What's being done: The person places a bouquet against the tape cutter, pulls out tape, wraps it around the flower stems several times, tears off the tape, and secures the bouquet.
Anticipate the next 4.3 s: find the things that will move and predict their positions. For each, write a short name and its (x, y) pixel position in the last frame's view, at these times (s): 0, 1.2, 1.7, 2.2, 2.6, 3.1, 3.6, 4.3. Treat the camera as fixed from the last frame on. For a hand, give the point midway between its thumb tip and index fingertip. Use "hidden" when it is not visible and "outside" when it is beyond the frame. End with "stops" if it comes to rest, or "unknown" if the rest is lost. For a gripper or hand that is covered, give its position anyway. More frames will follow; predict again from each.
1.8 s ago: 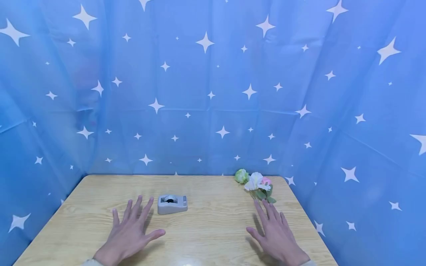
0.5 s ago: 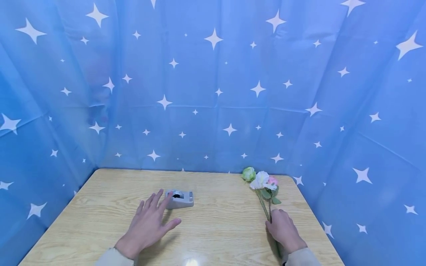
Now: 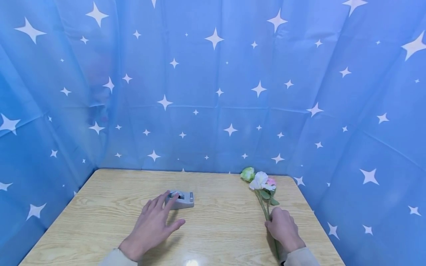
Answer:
bouquet of artificial flowers: (264, 194) (228, 191) (212, 193) (207, 193) (207, 194) (210, 186) stops
left hand: (186, 207) (208, 211) (208, 213) (201, 208) (196, 203) (185, 197) (179, 198) (179, 198)
right hand: (274, 225) (237, 222) (219, 222) (216, 222) (217, 220) (219, 208) (210, 201) (194, 196)

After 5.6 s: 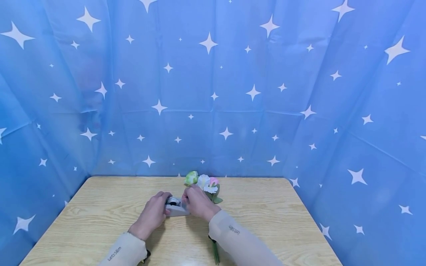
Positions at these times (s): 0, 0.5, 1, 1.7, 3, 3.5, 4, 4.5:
bouquet of artificial flowers: (207, 188) (207, 188) (207, 188) (207, 188) (207, 188) (210, 203) (222, 201) (220, 198)
left hand: (174, 204) (175, 204) (175, 204) (175, 203) (203, 224) (220, 227) stops
right hand: (190, 202) (189, 201) (205, 200) (228, 199) (232, 200) stops

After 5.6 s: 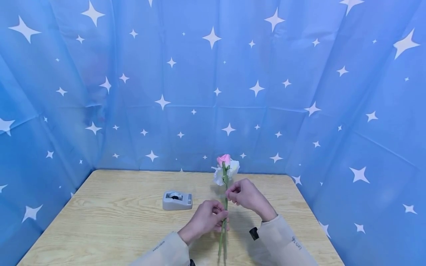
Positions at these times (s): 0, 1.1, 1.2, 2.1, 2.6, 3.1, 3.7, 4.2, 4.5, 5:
right hand: (232, 196) (233, 196) (233, 196) (231, 197) (228, 199) (227, 197) (225, 196) (228, 190) stops

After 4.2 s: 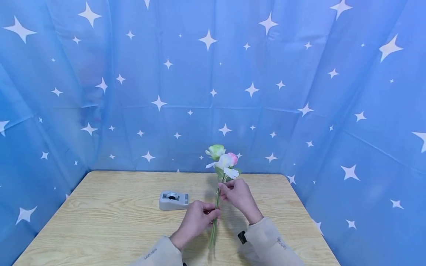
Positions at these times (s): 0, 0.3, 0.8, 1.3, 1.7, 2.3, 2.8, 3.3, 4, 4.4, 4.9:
bouquet of artificial flowers: (221, 180) (221, 179) (220, 180) (219, 181) (218, 181) (217, 182) (215, 183) stops

